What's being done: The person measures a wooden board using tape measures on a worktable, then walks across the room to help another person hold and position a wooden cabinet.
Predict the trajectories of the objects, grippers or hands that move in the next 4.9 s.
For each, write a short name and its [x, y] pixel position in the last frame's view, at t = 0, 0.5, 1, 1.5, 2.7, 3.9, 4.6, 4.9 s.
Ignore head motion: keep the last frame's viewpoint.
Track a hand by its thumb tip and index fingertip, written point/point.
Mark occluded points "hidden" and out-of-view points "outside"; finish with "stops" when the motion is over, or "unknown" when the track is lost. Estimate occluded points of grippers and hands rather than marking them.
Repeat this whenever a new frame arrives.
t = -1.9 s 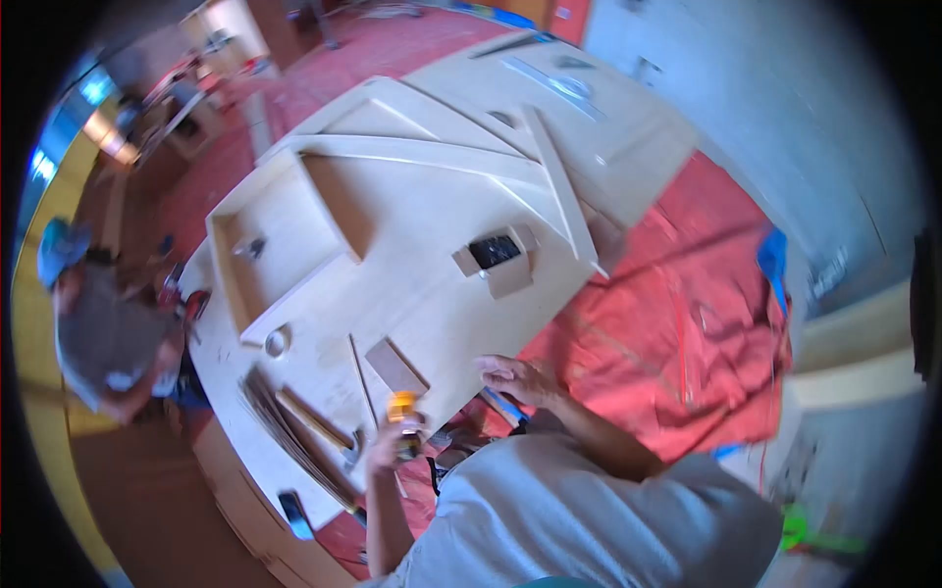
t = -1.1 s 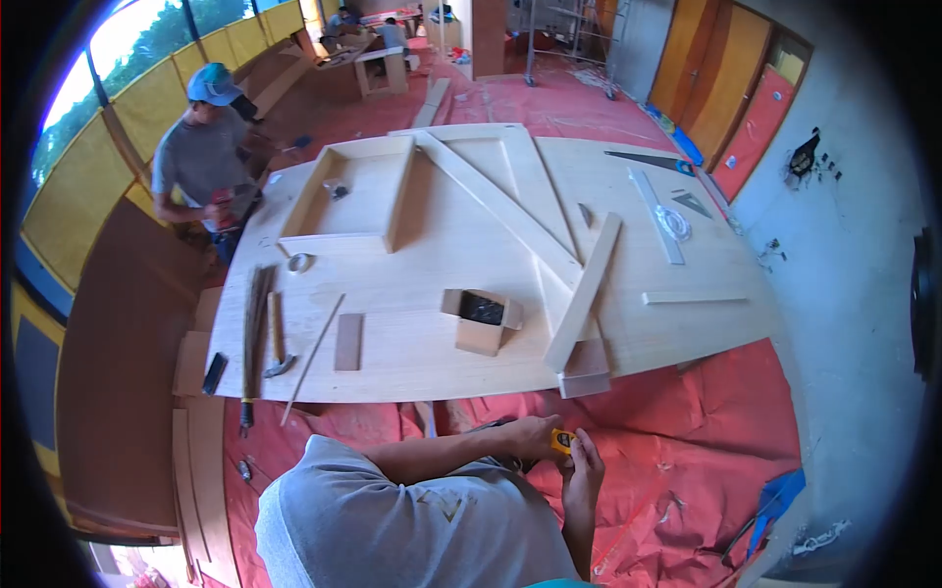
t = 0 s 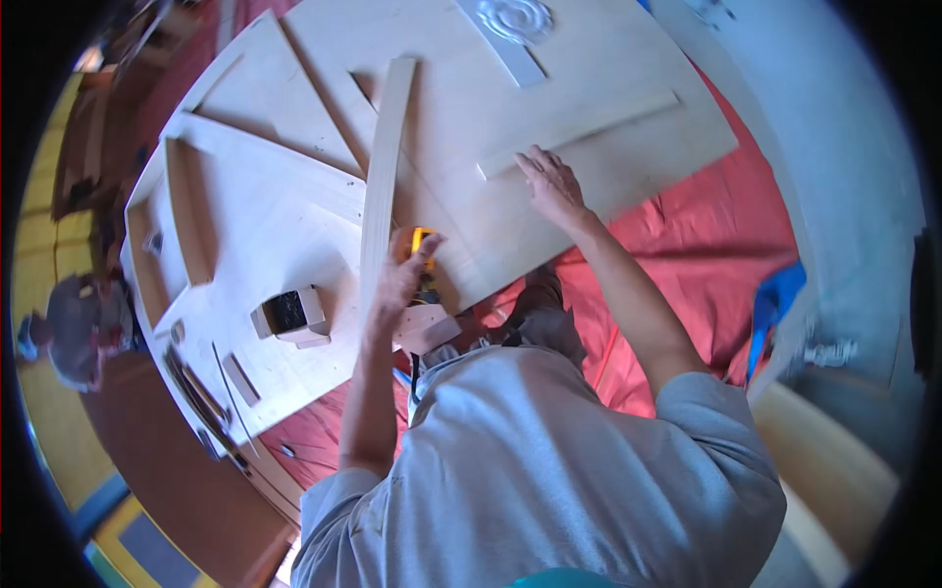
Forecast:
yellow tape measure: [422, 241] [387, 277] [414, 279] [442, 248] [477, 147] [538, 233] [529, 256] [523, 227]
black tape measure: [425, 273] [404, 310] [422, 306] [449, 279] [523, 157] [573, 225] [661, 18] [600, 113]
wide wooden plank: [383, 176] [379, 158] [388, 184] [405, 161] [695, 48] stops
narrow wooden strip: [580, 132] [637, 100] [677, 94] stops
left hand: [433, 239]/[424, 237] [401, 266]/[387, 291] [406, 266]/[419, 280] [422, 235]/[454, 233] [465, 137]/[484, 136] [555, 237]/[539, 215] [539, 228]/[542, 232] [492, 193]/[512, 192]
right hand: [531, 182]/[522, 160] [633, 113]/[624, 97] [542, 170]/[543, 162] [460, 208]/[474, 215] [518, 164]/[510, 150] [561, 217]/[562, 217] outside/[609, 12] [483, 153]/[471, 143]

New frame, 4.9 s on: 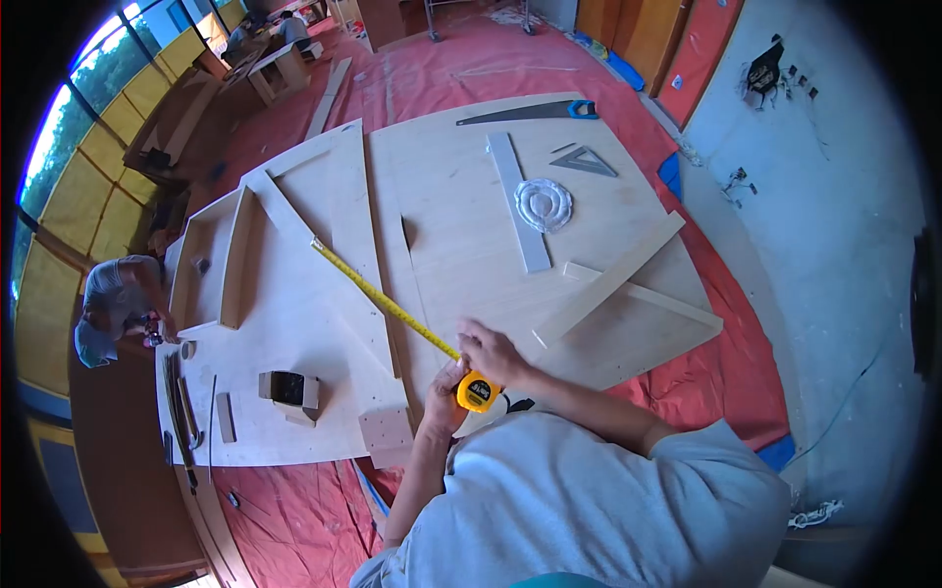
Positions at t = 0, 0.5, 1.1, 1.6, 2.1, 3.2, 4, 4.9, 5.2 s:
yellow tape measure: [475, 392] [467, 410] [466, 425] [479, 430] [483, 432] [481, 423] stops
black tape measure: [535, 326] [481, 393] [491, 415] hidden hidden [508, 415] [502, 413] stops
left hand: [459, 363]/[475, 366] [454, 378]/[473, 383] [473, 391]/[487, 403] [502, 408]/[509, 418] [511, 409]/[521, 415] [506, 403]/[515, 398] [493, 398]/[503, 398] [489, 394]/[500, 394] [496, 386]/[506, 386]
right hand: [464, 332]/[460, 321] [467, 357]/[465, 364] [490, 391]/[484, 386] [507, 388]/[501, 386] [549, 313]/[542, 316] [571, 277]/[567, 275] [270, 271]/[210, 195] [516, 237]/[507, 245] outside/[568, 562]

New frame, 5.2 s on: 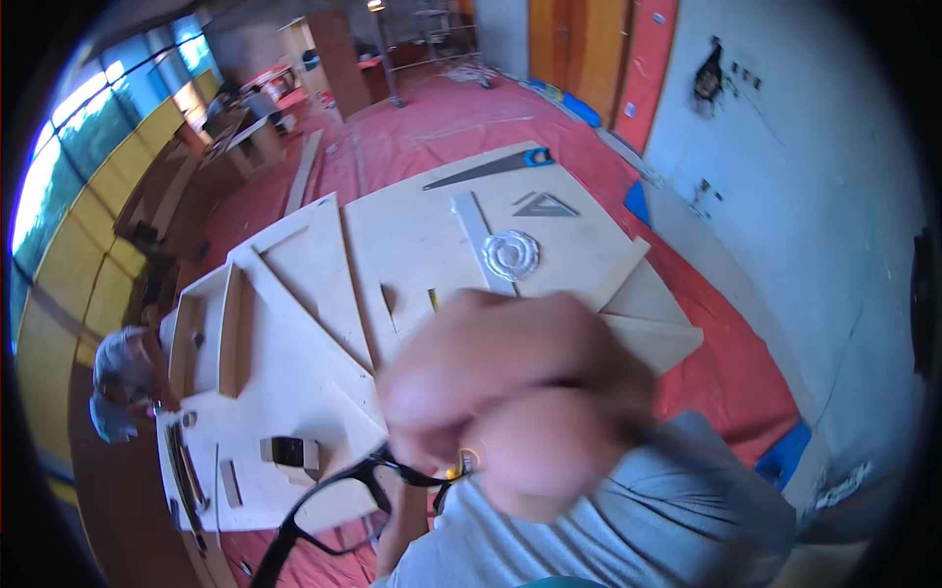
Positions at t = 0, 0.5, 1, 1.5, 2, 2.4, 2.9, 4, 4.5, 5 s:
yellow tape measure: [464, 463] [464, 460] [461, 467] [460, 468] [451, 465] [448, 469] [410, 464] [432, 431] [420, 310] [410, 263]
black tape measure: [485, 446] [486, 445] [483, 454] [483, 455] [468, 447] [466, 453] [473, 476] hidden [466, 327] [451, 296]
left hand: [478, 427]/[488, 427] [475, 432]/[486, 430] [470, 441]/[481, 441] [470, 439]/[480, 439] [448, 434]/[462, 431] [443, 439]/[455, 437] [398, 439]/[411, 432] [418, 411]/[431, 411] [416, 289]/[424, 298] [408, 248]/[414, 255]
right hand: [414, 467]/[384, 431] [739, 583]/outside outside [644, 570]/[522, 570] [462, 383]/[460, 386] [453, 438]/[445, 440] [463, 480]/[460, 470] [537, 437]/[536, 448] [460, 314]/[458, 321] [445, 283]/[445, 287]

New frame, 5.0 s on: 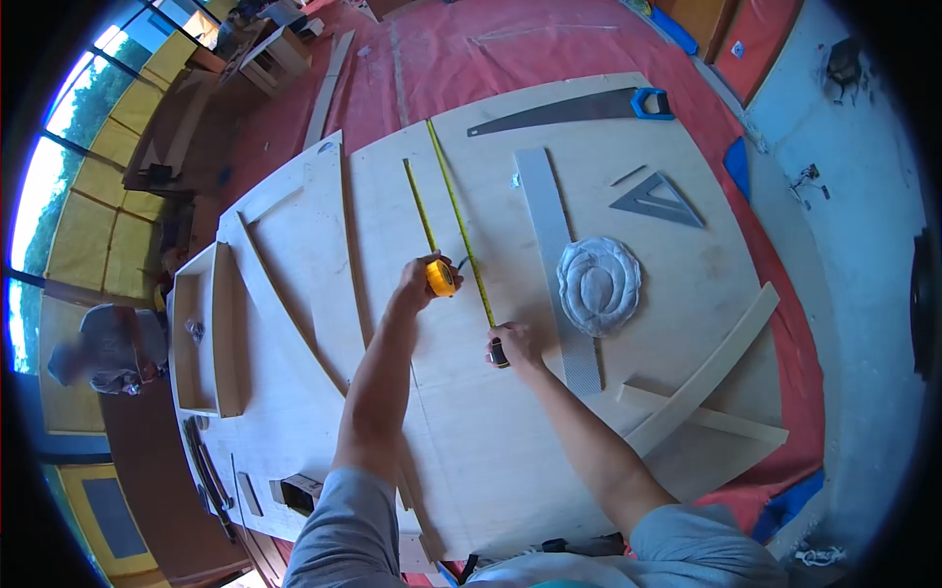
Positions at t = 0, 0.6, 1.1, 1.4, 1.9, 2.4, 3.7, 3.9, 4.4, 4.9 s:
yellow tape measure: [440, 278] [429, 207] [436, 206] [437, 206] [438, 207] [471, 372] [533, 581] [534, 580] [534, 581] outside
black tape measure: [499, 353] [498, 367] [497, 367] [497, 367] [497, 368] [500, 374] [548, 579] stops
left hand: [437, 251]/[447, 262] [429, 188]/[438, 196] [436, 186]/[445, 196] [435, 186]/[445, 194] [437, 188]/[447, 196] [467, 343]/[472, 346] [534, 561]/[540, 558] [536, 560]/[541, 557] [536, 562]/[542, 558] [543, 580]/[549, 571]
right hand: [492, 331]/[492, 336] [494, 340]/[493, 352] [494, 340]/[493, 353] [494, 340]/[491, 352] [493, 341]/[492, 352] [498, 356]/[499, 363] [544, 567]/[545, 562] stops

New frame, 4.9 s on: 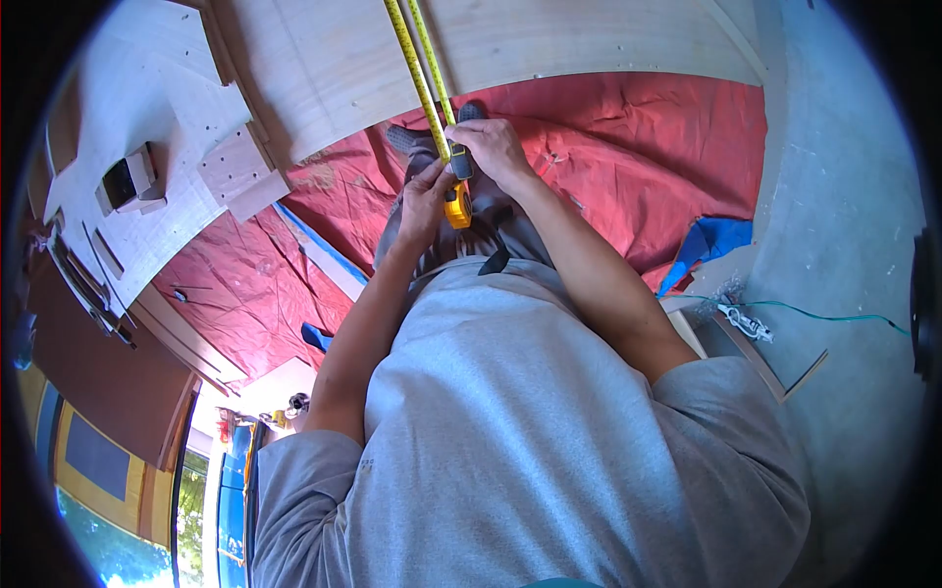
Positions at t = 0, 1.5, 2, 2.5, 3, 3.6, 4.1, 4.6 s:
left hand: [451, 167]/[458, 154] [455, 181]/[467, 172] stops

